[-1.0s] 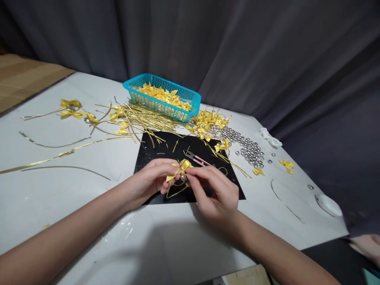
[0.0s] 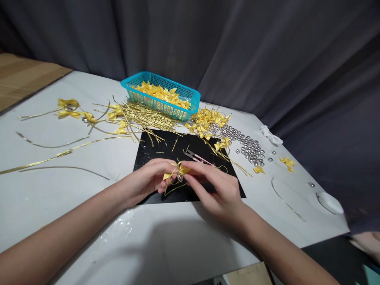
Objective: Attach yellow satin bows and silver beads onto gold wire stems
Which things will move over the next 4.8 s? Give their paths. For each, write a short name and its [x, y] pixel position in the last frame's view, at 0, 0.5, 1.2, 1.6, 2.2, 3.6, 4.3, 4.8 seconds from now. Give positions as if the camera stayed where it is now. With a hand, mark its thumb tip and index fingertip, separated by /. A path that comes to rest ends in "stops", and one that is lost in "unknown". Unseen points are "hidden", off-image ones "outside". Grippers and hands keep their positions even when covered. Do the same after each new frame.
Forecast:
yellow satin bow with silver bead and gold wire: [179, 172] [178, 176] [179, 170] [176, 162] [181, 170] stops
left hand: [179, 171]/[178, 178] [182, 174]/[174, 182] [179, 168]/[174, 177] [175, 159]/[168, 168] [178, 169]/[172, 173] [183, 171]/[175, 179] stops
right hand: [190, 179]/[180, 166] [188, 179]/[179, 174] [188, 179]/[183, 163] [200, 170]/[194, 167] [197, 177]/[191, 178] [192, 180]/[187, 179] stops

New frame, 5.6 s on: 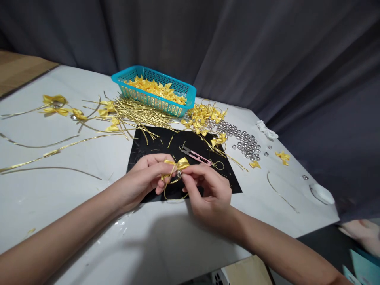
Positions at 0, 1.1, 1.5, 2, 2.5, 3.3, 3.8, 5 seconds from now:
left hand: [179, 169]/[170, 176] [179, 172]/[173, 178] [177, 174]/[170, 180] [179, 172]/[172, 179] [180, 171]/[171, 179] [174, 163]/[167, 169] [173, 164]/[167, 167] [177, 169]/[168, 176]
right hand: [185, 176]/[181, 174] [185, 176]/[181, 176] [186, 176]/[181, 177] [186, 175]/[182, 167] [184, 175]/[177, 169] [186, 171]/[181, 168] [196, 176]/[187, 173] [189, 176]/[183, 176]

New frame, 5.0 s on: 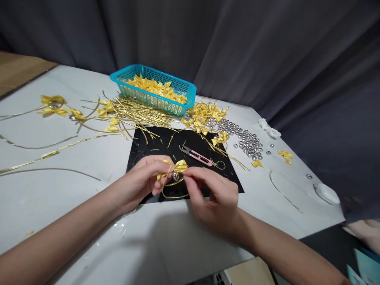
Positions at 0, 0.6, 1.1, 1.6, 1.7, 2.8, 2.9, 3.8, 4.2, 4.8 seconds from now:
left hand: [176, 170]/[168, 177] [178, 174]/[167, 181] [179, 175]/[171, 182] [177, 175]/[172, 184] [177, 175]/[171, 183] [175, 173]/[168, 181] [175, 173]/[168, 181] [175, 173]/[169, 180] stops
right hand: [189, 177]/[182, 176] [184, 182]/[180, 180] [184, 180]/[180, 178] [185, 178]/[179, 173] [184, 177]/[179, 175] [184, 177]/[177, 169] [184, 177]/[179, 174] [185, 179]/[180, 167] [184, 180]/[181, 170] [184, 178]/[181, 176]

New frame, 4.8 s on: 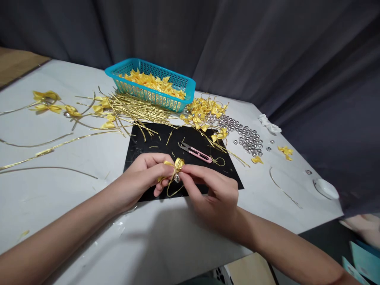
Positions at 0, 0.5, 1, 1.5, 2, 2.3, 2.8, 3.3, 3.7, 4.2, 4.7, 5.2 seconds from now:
left hand: [177, 170]/[170, 179] [178, 167]/[170, 176] [174, 159]/[164, 170] [178, 163]/[168, 173] [179, 165]/[170, 174] [178, 167]/[169, 175] [177, 166]/[168, 175] [180, 171]/[170, 178] [180, 173]/[170, 180] [184, 176]/[176, 184] [181, 174]/[173, 182] [184, 178]/[176, 184]
right hand: [183, 175]/[179, 174] [189, 176]/[182, 175] [191, 178]/[187, 179] [193, 180]/[187, 181] [193, 179]/[186, 181] [191, 179]/[185, 178] [189, 175]/[182, 177] [187, 180]/[181, 180] [186, 183]/[180, 182] [187, 181]/[184, 180] [182, 172]/[179, 172] [184, 170]/[185, 174]

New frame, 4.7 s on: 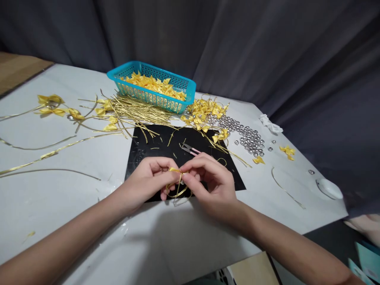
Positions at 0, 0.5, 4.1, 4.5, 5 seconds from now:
yellow satin bow with silver bead and gold wire: [179, 175] [180, 176] [184, 167] stops
left hand: [183, 175]/[176, 183] [186, 179]/[179, 185] [186, 169]/[181, 179] [183, 170]/[183, 180] [188, 178]/[188, 178]

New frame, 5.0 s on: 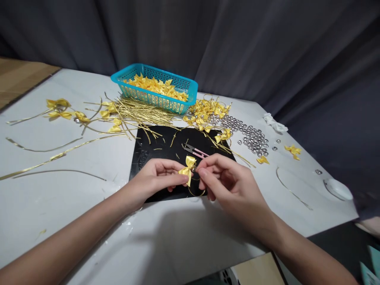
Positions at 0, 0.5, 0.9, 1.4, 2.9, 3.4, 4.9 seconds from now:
yellow satin bow with silver bead and gold wire: [189, 169] [190, 168] [187, 168] [185, 166] [183, 162] [185, 165] [184, 168]
left hand: [191, 178]/[191, 178] [189, 171]/[189, 177] [195, 180]/[192, 178] [189, 169]/[190, 177] [189, 169]/[190, 172] [188, 168]/[191, 175] [192, 175]/[189, 182]
right hand: [197, 170]/[197, 175] [190, 169]/[189, 174] [191, 167]/[189, 171] [193, 166]/[190, 171] [189, 163]/[188, 169] [194, 168]/[194, 175] [188, 168]/[190, 170]

